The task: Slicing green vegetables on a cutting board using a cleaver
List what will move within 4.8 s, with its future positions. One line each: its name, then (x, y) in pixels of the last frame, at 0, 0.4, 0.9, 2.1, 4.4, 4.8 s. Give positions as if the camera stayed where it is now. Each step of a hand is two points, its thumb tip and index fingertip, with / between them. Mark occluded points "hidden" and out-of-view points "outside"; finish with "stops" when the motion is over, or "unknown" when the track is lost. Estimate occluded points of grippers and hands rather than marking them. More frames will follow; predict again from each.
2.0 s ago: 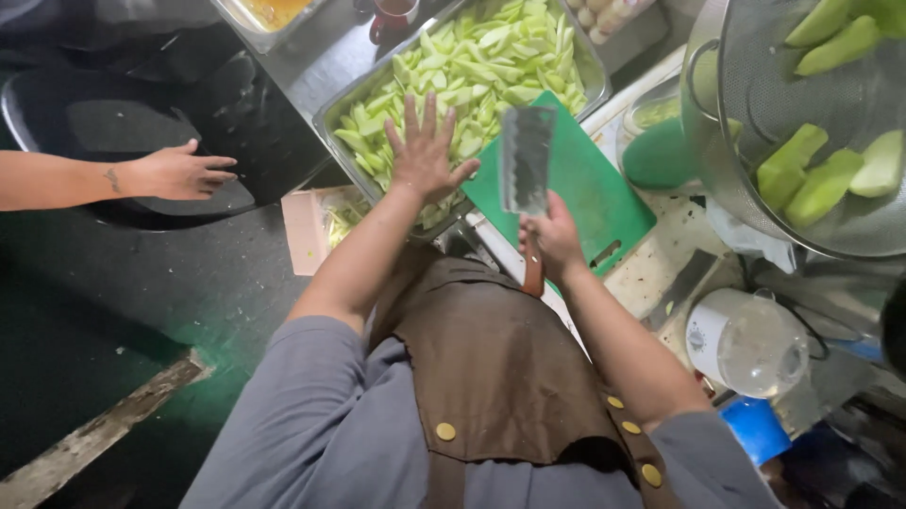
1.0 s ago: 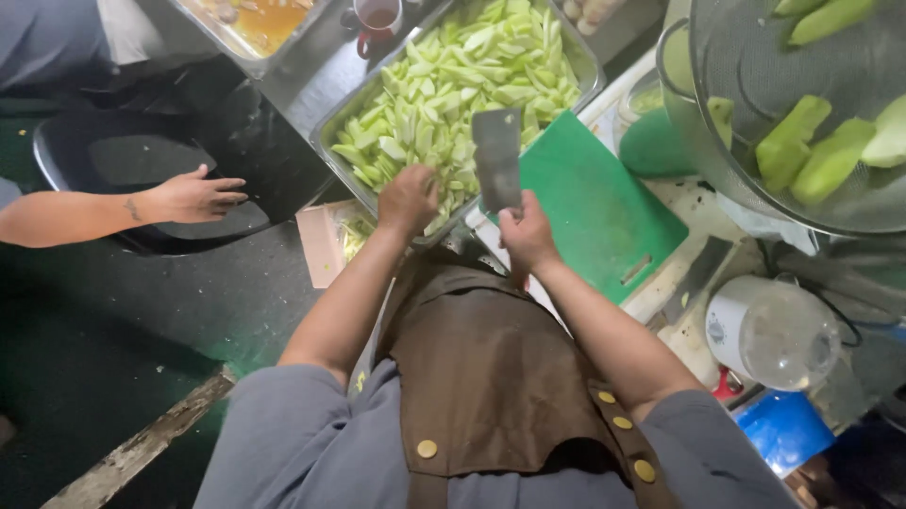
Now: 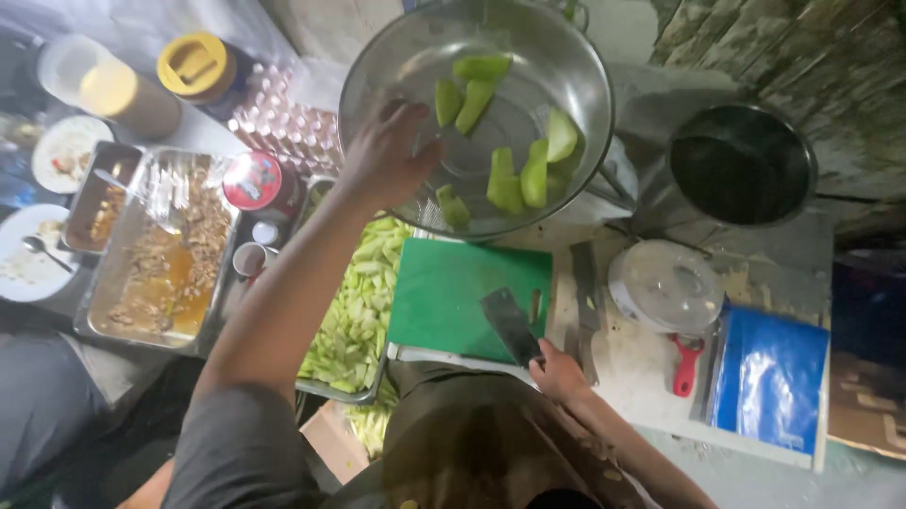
cleaver with wooden handle: (515, 332) (507, 307) (487, 321) stops
long green vegetable piece: (535, 173) (535, 173) (535, 173) (487, 148) (508, 267) (508, 267)
pale vegetable wedge: (474, 105) (491, 90) (490, 127) (467, 270) stops
short green vegetable wedge: (481, 66) (481, 66) (481, 66) (481, 66) (401, 356) (411, 354)
small green vegetable wedge: (447, 102) (467, 124) (475, 136) (450, 262) hidden hidden
left hand: (444, 145)/(430, 107) (499, 121)/(491, 54) (473, 139)/(489, 116) (469, 315)/(470, 275) (402, 376)/(394, 364) (413, 375)/(401, 362)
right hand: (531, 359)/(539, 341) (529, 334)/(528, 309) (553, 175)/(561, 153) (490, 178)/(488, 145) unknown

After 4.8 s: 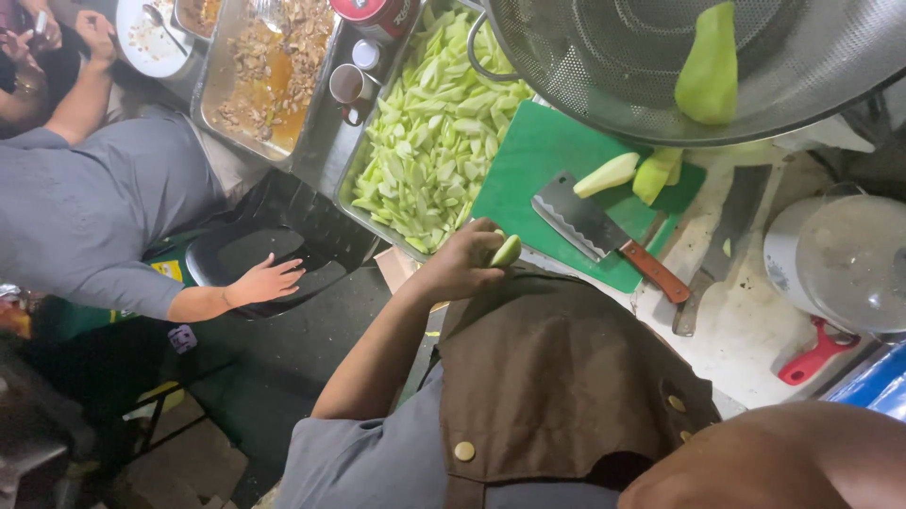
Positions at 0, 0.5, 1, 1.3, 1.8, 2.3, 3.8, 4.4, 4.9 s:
cleaver with wooden handle: (600, 235) (600, 235) (600, 235) (600, 235) (600, 235) (580, 236) (531, 204) stops
large pear-shaped green vegetable piece: (708, 66) (698, 73) outside (753, 251) (732, 172) stops
short green vegetable wedge: (505, 252) (601, 209) (612, 197) (604, 185) stops
small green vegetable wedge: hidden hidden hidden (541, 219) (535, 221) (533, 244) (545, 197) (546, 209) (548, 216)
left hand: (504, 281)/(494, 263) (579, 226)/(581, 216) (600, 212)/(590, 196) (538, 225)/(531, 215) (535, 223)/(530, 209) (528, 242)/(529, 228) (542, 212)/(542, 215) stops
right hand: outside (670, 91)/(711, 30) (711, 53)/outside (711, 287)/(752, 201) (637, 237)/(662, 214) (614, 270)/(623, 258) (565, 238)/(571, 224) (557, 238)/(567, 232) (551, 241)/(564, 234)

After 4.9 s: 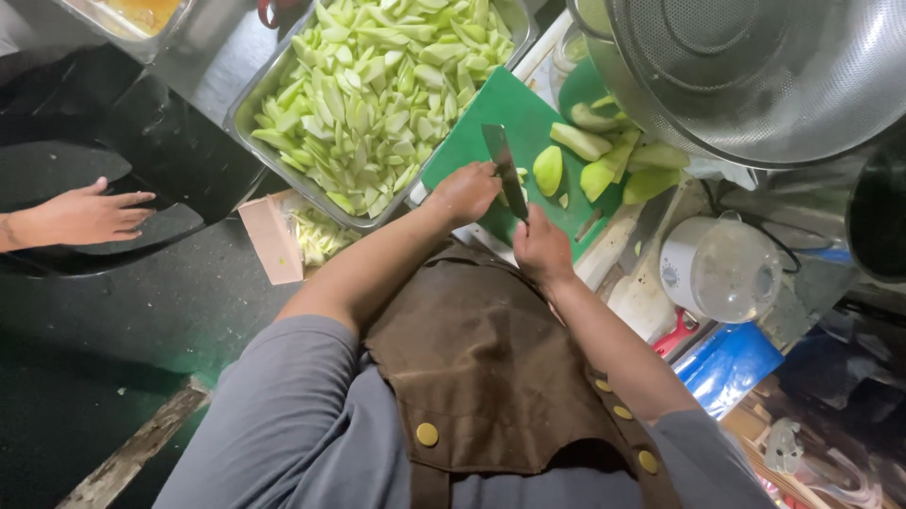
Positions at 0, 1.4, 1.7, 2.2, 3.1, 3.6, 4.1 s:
cleaver with wooden handle: (508, 178) (489, 173) (535, 218) (525, 184) (517, 178) (511, 180) (507, 182)
short green vegetable wedge: (546, 170) hidden (540, 166) (501, 199) (514, 200) hidden hidden
left hand: (491, 189)/(490, 190) (558, 172)/(552, 179) (557, 189)/(555, 139) (489, 206)/(495, 195) (501, 200)/(501, 200) (502, 204)/(497, 206) (494, 204)/(490, 206)
right hand: (517, 223)/(524, 217) (509, 241)/(514, 233) (537, 235)/(543, 233) (538, 225)/(540, 212) (530, 218)/(535, 216) (525, 217)/(530, 216) (521, 220)/(528, 220)

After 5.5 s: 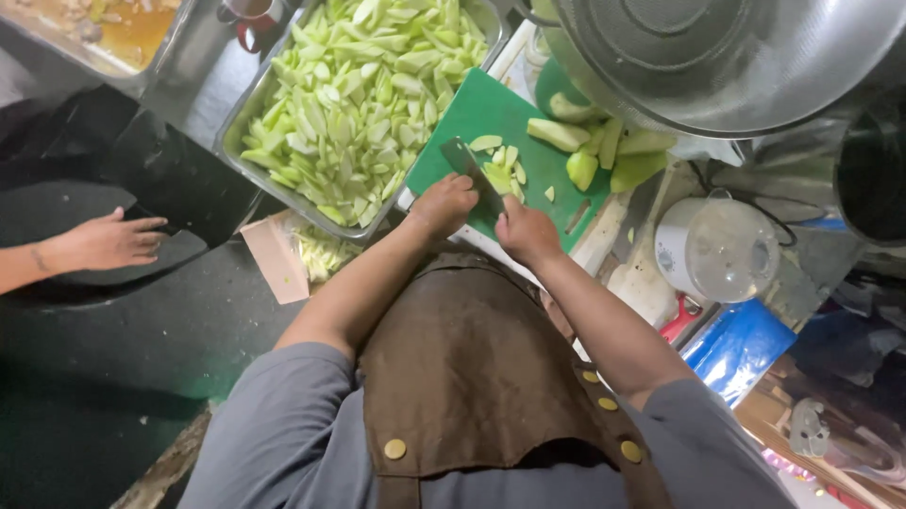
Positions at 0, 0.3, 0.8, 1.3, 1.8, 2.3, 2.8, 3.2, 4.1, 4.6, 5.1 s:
cleaver with wooden handle: (478, 184) (484, 185) (558, 205) (513, 252) (501, 217) (506, 185) (499, 182) (501, 179) (485, 177) (476, 179) (474, 180)
pale vegetable wedge: (558, 134) (558, 134) (558, 134) (543, 141) (523, 150) (476, 194) (494, 203) (495, 197) (479, 187) (471, 182) hidden
left hand: (464, 207)/(468, 205) (465, 207)/(467, 202) (479, 183)/(486, 158) (566, 151)/(567, 148) (523, 180)/(531, 111) (460, 194)/(477, 181) (486, 192)/(486, 193) (484, 192)/(486, 192) (471, 196)/(476, 193) (467, 199)/(468, 198) (464, 202)/(464, 202)
right hand: (499, 219)/(508, 217) (505, 218)/(515, 217) (562, 246)/(570, 252) (531, 268)/(529, 262) (508, 226)/(518, 224) (520, 221)/(527, 220) (516, 220)/(524, 218) (513, 219)/(522, 218) (501, 216)/(510, 216) (494, 219)/(504, 218) (491, 221)/(502, 218)

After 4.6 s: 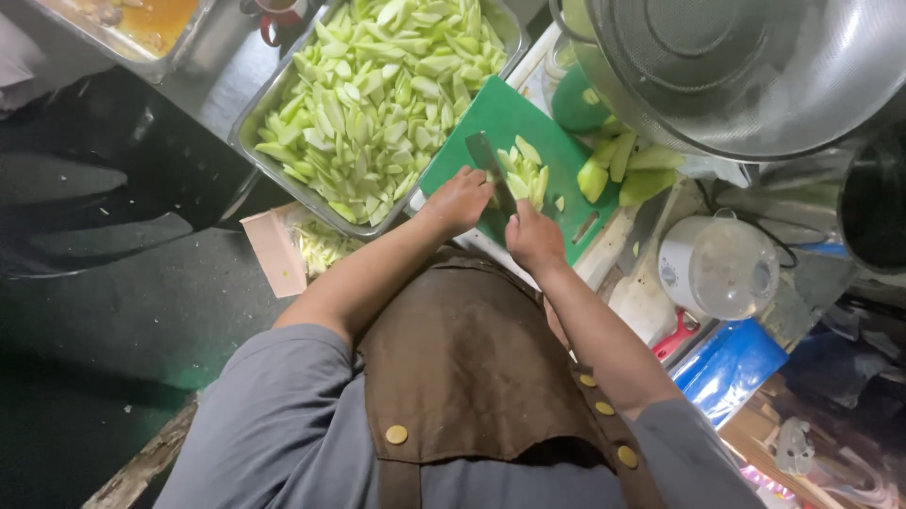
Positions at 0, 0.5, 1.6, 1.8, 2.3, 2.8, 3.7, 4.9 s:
cleaver with wooden handle: (494, 178) (493, 179) (558, 188) (587, 213) (533, 176) (482, 108) (500, 150) (567, 232)
handful of green vegetable slices: (525, 174) (525, 174) (524, 172) (526, 162) (503, 126) (427, 110) hidden hidden
left hand: (484, 197)/(484, 196) (480, 201)/(479, 201) (505, 217)/(514, 183) (528, 217)/(552, 182) (513, 173)/(521, 148) (432, 156)/(434, 129) (440, 136)/(403, 84) (487, 248)/(481, 219)
right hand: (510, 219)/(519, 219) (507, 220)/(517, 219) (561, 229)/(567, 235) (581, 250)/(587, 257) (520, 208)/(520, 210) (489, 145)/(490, 148) (503, 195)/(502, 187) outside

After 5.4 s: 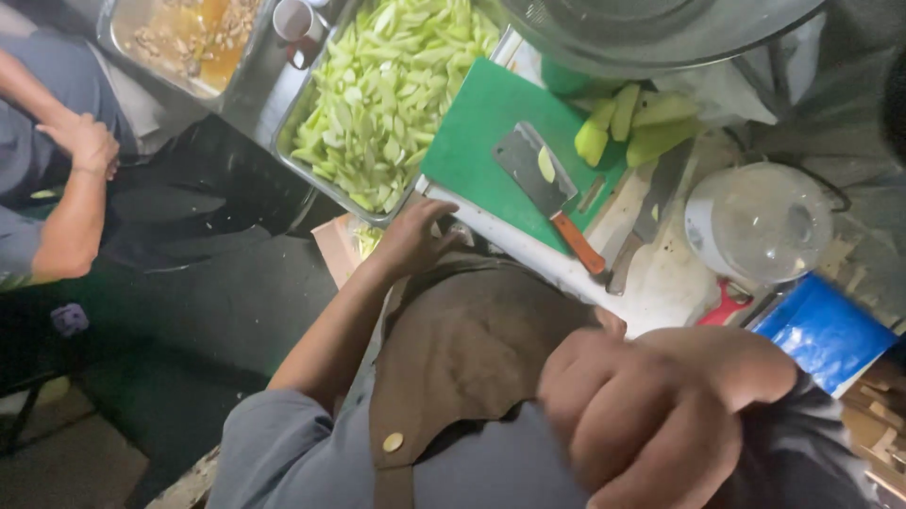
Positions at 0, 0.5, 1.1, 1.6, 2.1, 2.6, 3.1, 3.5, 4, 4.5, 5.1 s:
cleaver with wooden handle: (545, 188) (545, 188) (545, 188) (545, 188) (544, 185) (549, 181) (555, 223) (567, 196) (575, 198) (560, 189) (549, 181)
long green vegetable piece: (592, 139) (592, 139) (592, 139) (592, 139) (592, 139) (592, 139) (589, 122) (495, 163) (505, 174) (545, 193) (547, 199)
left hand: (464, 236)/(461, 210) (479, 251)/(481, 221) (501, 244)/(502, 213) (548, 184)/(554, 175) (536, 172)/(536, 158) (487, 105)/(487, 70) (578, 137)/(576, 126) (486, 185)/(483, 121) (490, 196)/(481, 130) (542, 183)/(532, 188) (539, 190)/(536, 193)

